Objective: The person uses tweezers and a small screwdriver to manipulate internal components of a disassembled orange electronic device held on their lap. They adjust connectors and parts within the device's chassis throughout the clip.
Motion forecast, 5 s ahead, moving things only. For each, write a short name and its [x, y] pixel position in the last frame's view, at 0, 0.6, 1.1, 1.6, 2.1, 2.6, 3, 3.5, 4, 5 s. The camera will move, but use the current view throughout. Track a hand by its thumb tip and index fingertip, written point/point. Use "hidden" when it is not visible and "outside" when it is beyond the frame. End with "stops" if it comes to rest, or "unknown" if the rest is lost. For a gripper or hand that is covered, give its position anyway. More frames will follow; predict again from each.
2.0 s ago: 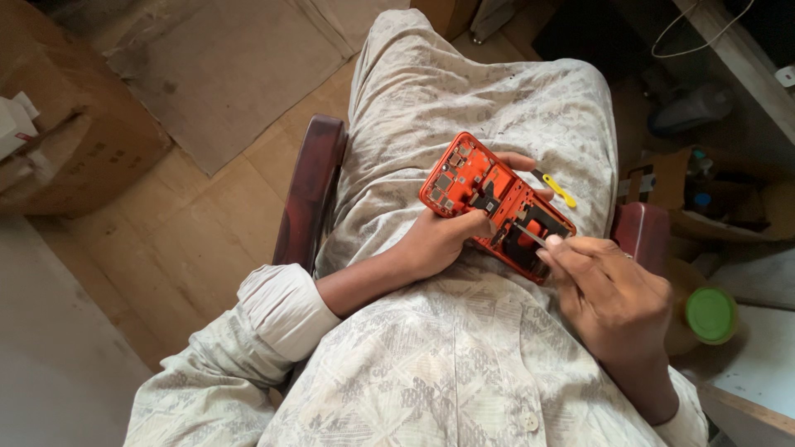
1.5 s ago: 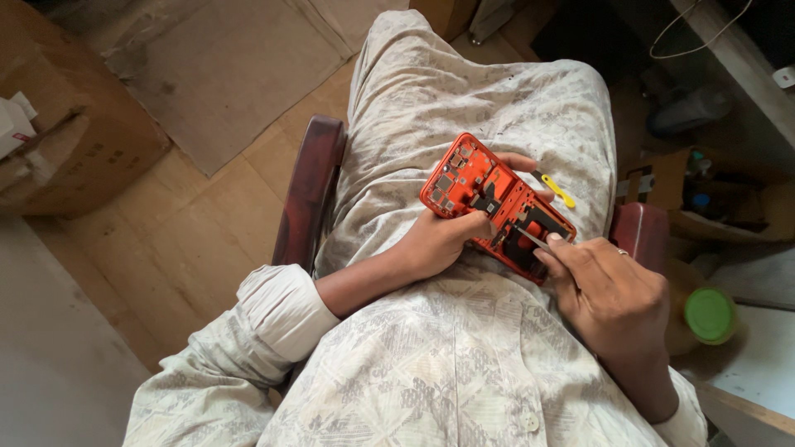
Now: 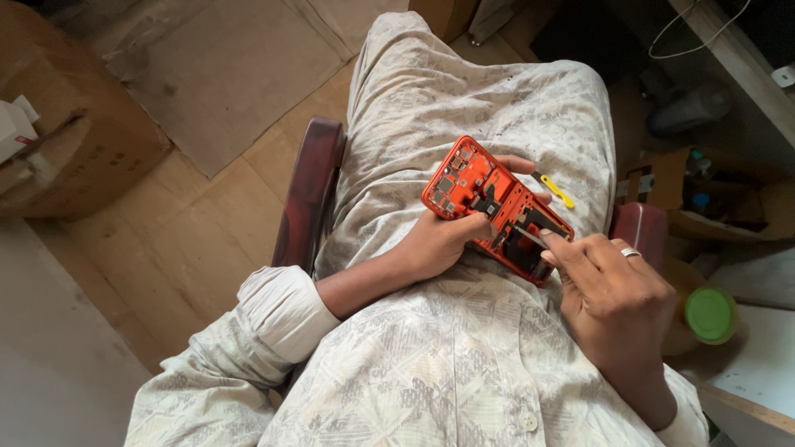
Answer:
right hand: [553, 262]/[547, 233] [537, 256]/[546, 242] stops

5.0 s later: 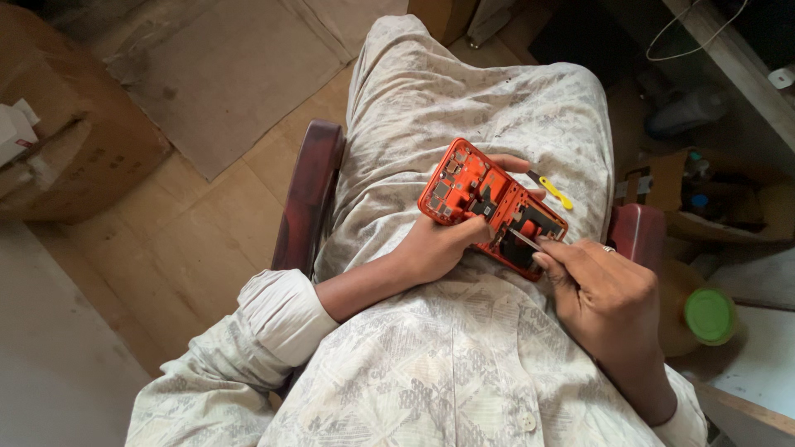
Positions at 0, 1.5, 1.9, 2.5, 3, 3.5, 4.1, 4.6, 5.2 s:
small metal screwdriver: [539, 248] [541, 248] [542, 252] [546, 237] [533, 240] [537, 241] [543, 232] [541, 234] [541, 249]
right hand: [539, 256]/[545, 241] [536, 257]/[550, 244] [530, 260]/[546, 243] [541, 247]/[548, 225] [539, 252]/[538, 234] [538, 251]/[536, 230] [552, 243]/[545, 227] [542, 242]/[537, 222] [539, 260]/[541, 239]

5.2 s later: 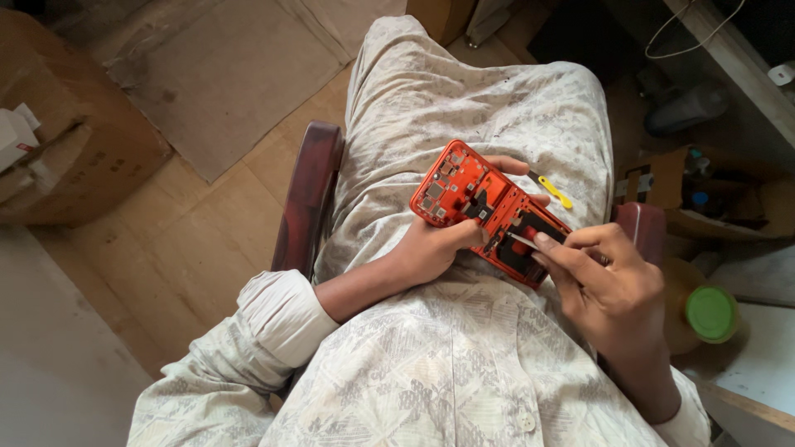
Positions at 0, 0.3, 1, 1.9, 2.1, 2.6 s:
left hand: [483, 232]/[516, 164] [479, 232]/[513, 162] [483, 230]/[515, 163] [482, 230]/[512, 166] [486, 229]/[506, 172] [488, 227]/[505, 183]
right hand: [539, 259]/[541, 238] [537, 257]/[538, 236] [538, 257]/[548, 244] [539, 260]/[545, 252] [541, 263]/[548, 257] [548, 265]/[552, 259]

